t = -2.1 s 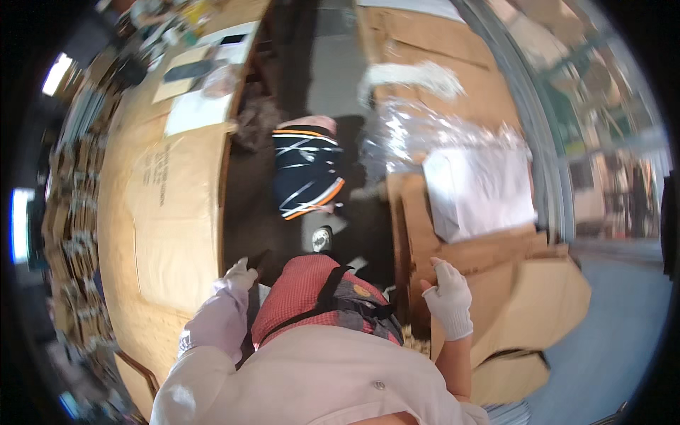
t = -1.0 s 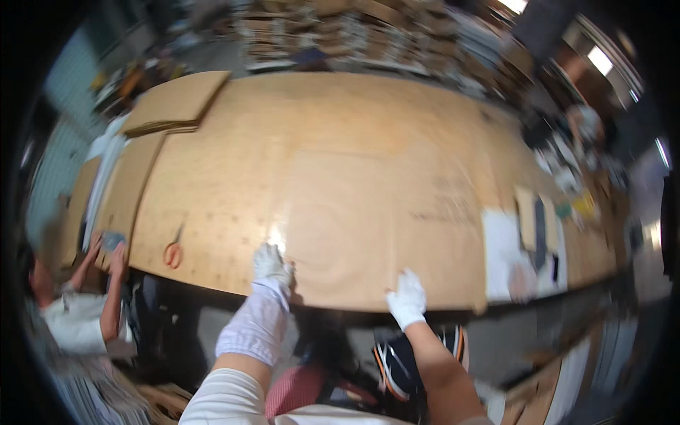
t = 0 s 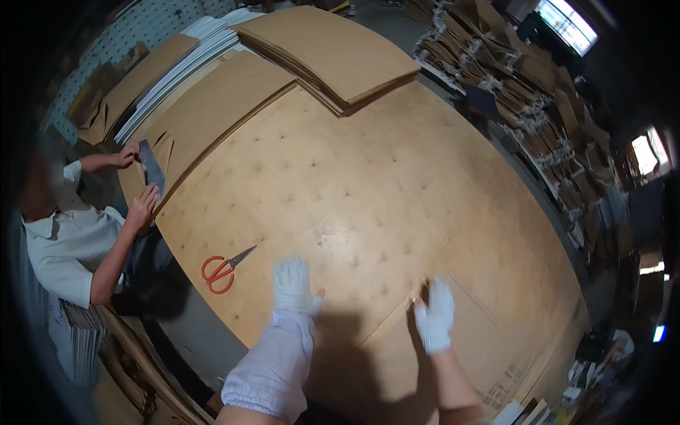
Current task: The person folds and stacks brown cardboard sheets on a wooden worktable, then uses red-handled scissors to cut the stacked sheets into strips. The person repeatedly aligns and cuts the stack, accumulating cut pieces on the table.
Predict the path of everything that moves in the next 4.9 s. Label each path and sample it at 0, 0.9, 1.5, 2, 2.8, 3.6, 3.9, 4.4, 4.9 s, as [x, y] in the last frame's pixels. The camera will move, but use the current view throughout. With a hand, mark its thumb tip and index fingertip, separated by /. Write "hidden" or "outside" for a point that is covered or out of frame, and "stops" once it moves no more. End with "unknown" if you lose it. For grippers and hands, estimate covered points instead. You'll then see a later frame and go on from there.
stack of brown paper sheets: [327, 53] [325, 52] [375, 114] [432, 299] [446, 363] [448, 398] [433, 404] [438, 412] [432, 417]
left hand: [320, 293]/[307, 265] [323, 300]/[307, 270] [318, 299]/[307, 271] [296, 276]/[279, 255] [332, 290]/[313, 275] outside outside [369, 414]/[363, 401] [370, 423]/[363, 423]
right hand: [419, 300]/[430, 283] [342, 89]/[346, 88] [417, 183]/[420, 174] [451, 404]/[459, 396] outside [501, 401]/[514, 396] outside outside outside

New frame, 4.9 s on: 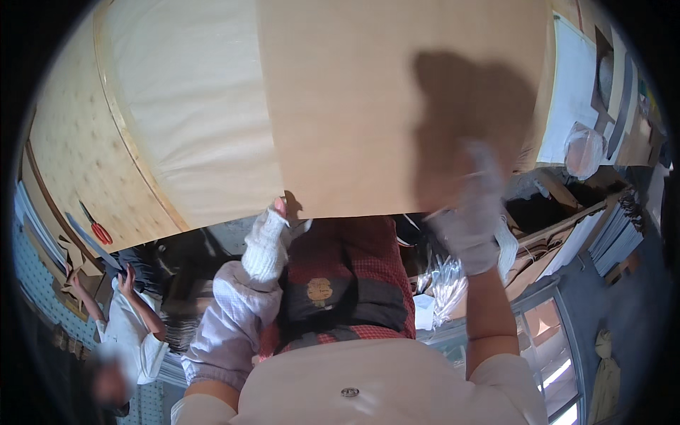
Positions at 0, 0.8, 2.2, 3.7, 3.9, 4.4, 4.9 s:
stack of brown paper sheets: [404, 101] [407, 116] [404, 125] [405, 122] [403, 125] stops
left hand: [272, 202]/[291, 198] [301, 186]/[308, 180] [289, 168]/[310, 164] [313, 178]/[297, 162] [338, 203]/[260, 152] [342, 181]/[275, 136] [330, 178]/[294, 135]
right hand: [428, 191]/[464, 150] [425, 203]/[437, 180] [427, 158]/[433, 150] [438, 158]/[432, 145] [436, 154]/[431, 145] [434, 147]/[431, 137] [417, 179]/[421, 158]

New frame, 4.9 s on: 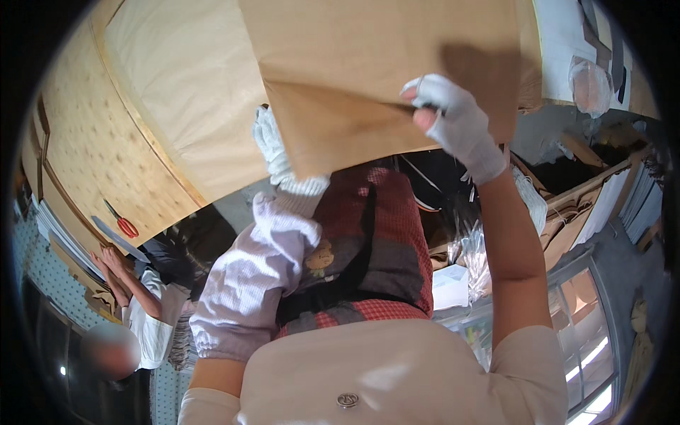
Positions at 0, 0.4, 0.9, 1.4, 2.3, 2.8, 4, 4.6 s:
stack of brown paper sheets: [382, 69] [386, 34] outside outside hidden hidden [427, 14] outside
left hand: [331, 135]/[290, 100] [307, 129]/[293, 100] [217, 4]/outside outside unknown
right hand: [408, 115]/[411, 97] [405, 122]/[404, 105] outside unknown

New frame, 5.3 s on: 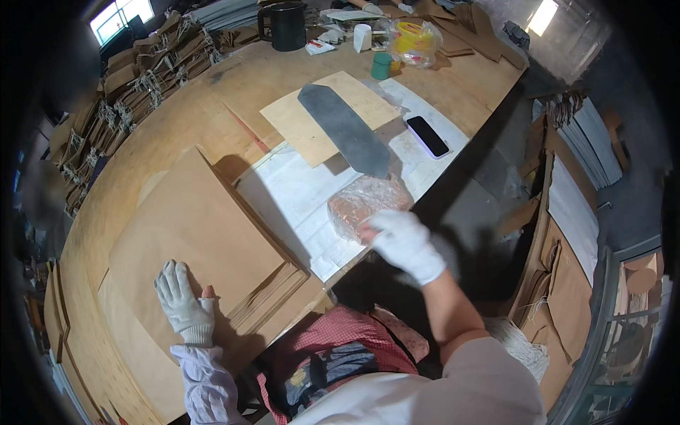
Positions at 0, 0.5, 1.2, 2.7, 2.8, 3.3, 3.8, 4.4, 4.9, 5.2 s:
red-handled scissors: [120, 419] [120, 419] [120, 419] [140, 418] [142, 420] [176, 406] [246, 346] [278, 335] [252, 332] [256, 334]
left hand: [204, 292]/[180, 265] [198, 292]/[173, 272] [158, 382]/[143, 377] [147, 418]/[149, 422] [150, 417]/[151, 420] [185, 406]/[178, 401] [254, 361]/[240, 346] [228, 295]/[205, 267] [206, 335]/[187, 312] [206, 326]/[190, 305]
right hand: [366, 235]/[367, 233] [309, 317]/[298, 310] [182, 352]/[165, 347] [181, 415]/[160, 406] [178, 414]/[161, 405] outside/[194, 419] [263, 358]/[254, 333] [280, 340]/[283, 339] [248, 302]/[260, 345] [249, 305]/[258, 343]

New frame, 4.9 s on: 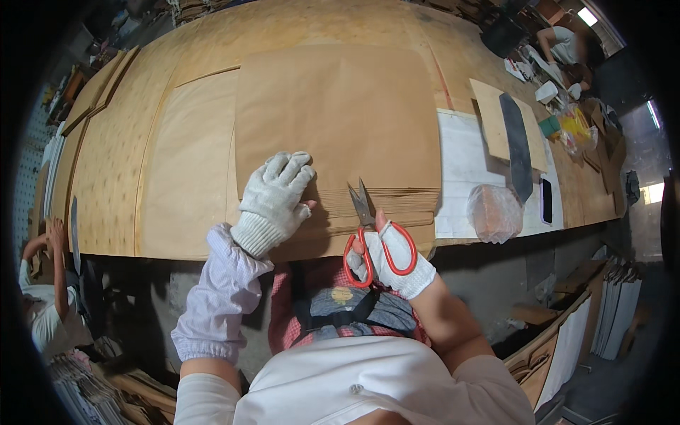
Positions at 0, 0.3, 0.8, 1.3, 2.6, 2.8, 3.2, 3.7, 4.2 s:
red-handled scissors: [372, 236] [371, 241] [380, 242] [431, 228] [351, 227] [384, 235] [428, 223] [248, 222] [337, 224]
folded brown paper sheet: [338, 117] [338, 118] [342, 113] [341, 116] [310, 24] stops
folded brown paper sheet: hidden hidden hidden hidden [340, 141] [335, 146] [333, 152] [337, 143] [315, 34]
left hand: [303, 205]/[309, 168] [309, 197]/[312, 165] [294, 185]/[300, 161] [274, 191]/[278, 157] [306, 185]/[307, 156] [293, 179]/[299, 154] [262, 180]/[262, 145] [243, 182]/[247, 153] [297, 184]/[302, 152]
right hand: [385, 208]/[362, 252] [378, 211]/[355, 249] [363, 242]/[369, 248] [407, 212]/[404, 231] [359, 208]/[349, 239] [374, 231]/[369, 242] [403, 210]/[404, 226] [264, 213]/[269, 237] [374, 206]/[357, 249]

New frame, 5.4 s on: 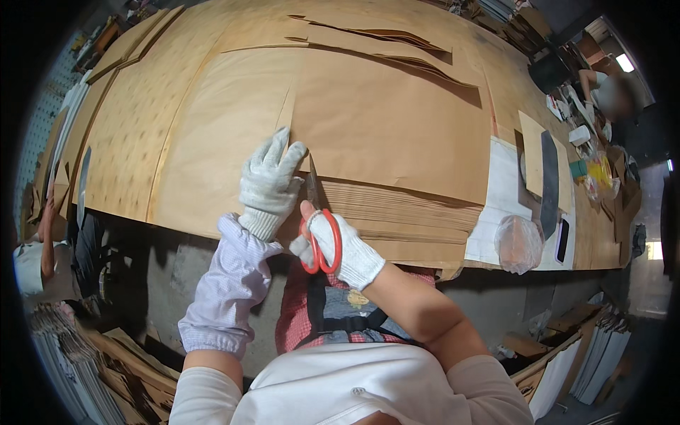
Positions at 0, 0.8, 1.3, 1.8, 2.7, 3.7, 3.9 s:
red-handled scissors: [318, 218] [404, 235] [451, 241] [316, 220] [403, 251] [347, 232] [406, 252]
folded brown paper sheet: [388, 127] [396, 74] stops
folded brown paper sheet: hidden [402, 153] [406, 156] [388, 152] [385, 74] stops
folded brown paper sheet: hidden hidden hidden hidden [394, 153] [390, 140] [376, 98]
left hand: [290, 174]/[301, 143] [358, 188]/[365, 157] [334, 179]/[348, 151] [289, 174]/[299, 145] [348, 184]/[362, 159] [300, 160]/[312, 130] [290, 107]/[283, 79]
right hand: [309, 203]/[308, 234] [399, 224]/[388, 252] [446, 225]/[439, 247] [307, 204]/[303, 234] [396, 246]/[401, 258] [339, 222]/[333, 254] [415, 238]/[386, 271]

